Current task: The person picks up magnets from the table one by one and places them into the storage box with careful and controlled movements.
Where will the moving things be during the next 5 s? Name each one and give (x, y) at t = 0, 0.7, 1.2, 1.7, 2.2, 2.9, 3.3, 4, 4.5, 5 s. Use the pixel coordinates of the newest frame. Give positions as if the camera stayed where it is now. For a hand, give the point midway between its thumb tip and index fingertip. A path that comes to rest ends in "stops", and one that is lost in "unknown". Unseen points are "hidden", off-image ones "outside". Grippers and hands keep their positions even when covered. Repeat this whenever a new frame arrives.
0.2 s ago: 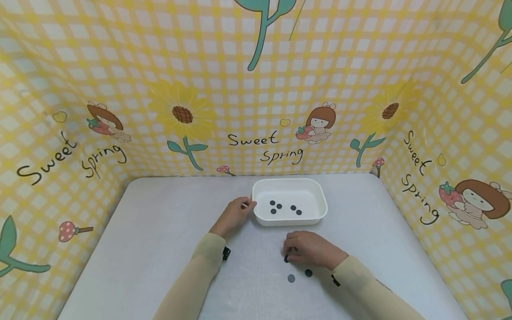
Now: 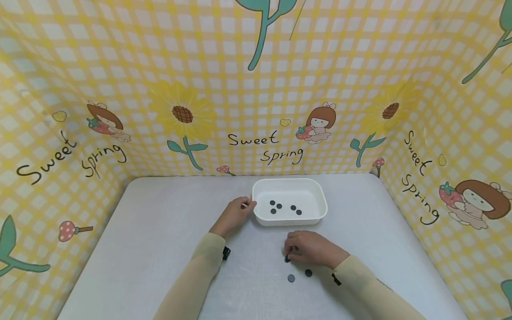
dark round magnet: (287, 259) (285, 251) (284, 234) (288, 221) (292, 206) (290, 198) stops
right hand: (278, 255) (279, 247) (278, 232) (282, 220) (285, 206) (284, 197) stops

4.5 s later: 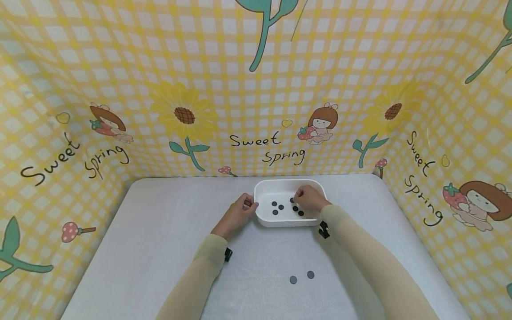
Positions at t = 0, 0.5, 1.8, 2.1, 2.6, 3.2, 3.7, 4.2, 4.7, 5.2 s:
right hand: (286, 200) (286, 200) (288, 208) (289, 219) (285, 243) (282, 270) (282, 279) (284, 277) stops

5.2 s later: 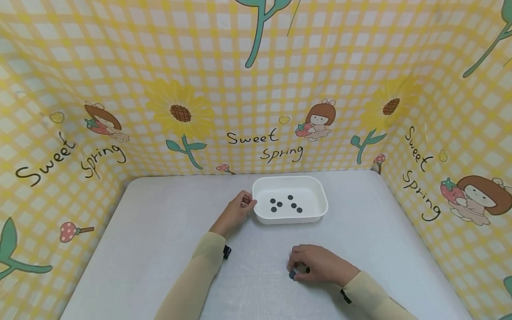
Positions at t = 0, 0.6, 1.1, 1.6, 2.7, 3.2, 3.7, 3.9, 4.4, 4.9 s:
dark round magnet: (292, 275) (293, 275) (289, 257) (289, 233) (290, 206) (289, 206) (286, 208) stops
right hand: (284, 273) (285, 270) (282, 253) (284, 231) (284, 205) (282, 205) stops

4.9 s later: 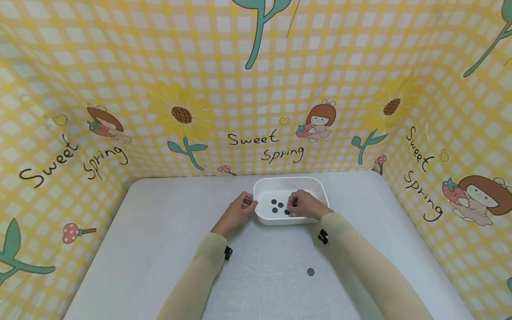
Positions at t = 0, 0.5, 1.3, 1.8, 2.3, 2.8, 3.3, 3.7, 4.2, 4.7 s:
right hand: (281, 208) (279, 204) (282, 201) (288, 206) (293, 218) (298, 235) (299, 253) (299, 261) (300, 269) (301, 271)

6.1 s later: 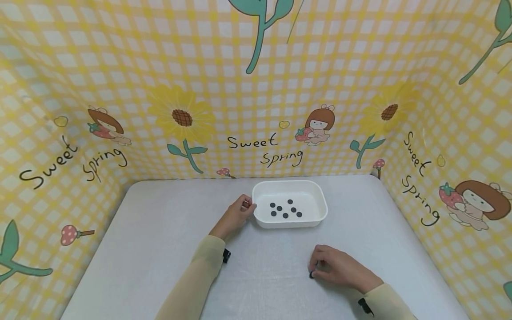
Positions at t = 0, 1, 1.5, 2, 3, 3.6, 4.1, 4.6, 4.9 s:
dark round magnet: (311, 275) (306, 262) (301, 246) (297, 231) (289, 202) (284, 196) (282, 198) stops
right hand: (303, 271) (299, 257) (294, 242) (290, 229) (281, 201) (277, 195) (274, 197) stops

